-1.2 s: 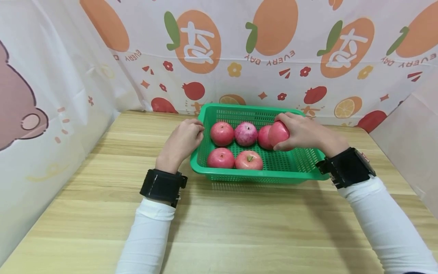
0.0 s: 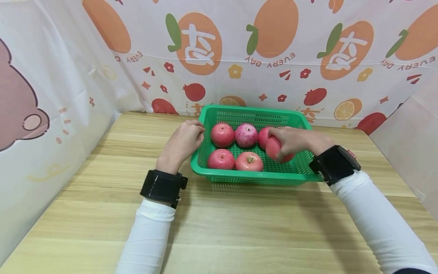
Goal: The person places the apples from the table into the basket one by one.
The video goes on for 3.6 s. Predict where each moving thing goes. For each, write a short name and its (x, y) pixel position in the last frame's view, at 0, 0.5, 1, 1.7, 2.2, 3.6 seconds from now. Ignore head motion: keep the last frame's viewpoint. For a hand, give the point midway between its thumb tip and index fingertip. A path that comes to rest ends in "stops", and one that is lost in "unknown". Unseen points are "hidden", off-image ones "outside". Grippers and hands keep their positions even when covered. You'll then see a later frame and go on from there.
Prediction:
red apple: (279, 149) (275, 160) stops
right hand: (260, 150) (259, 157) (259, 161) (262, 150) (273, 141) (299, 138)

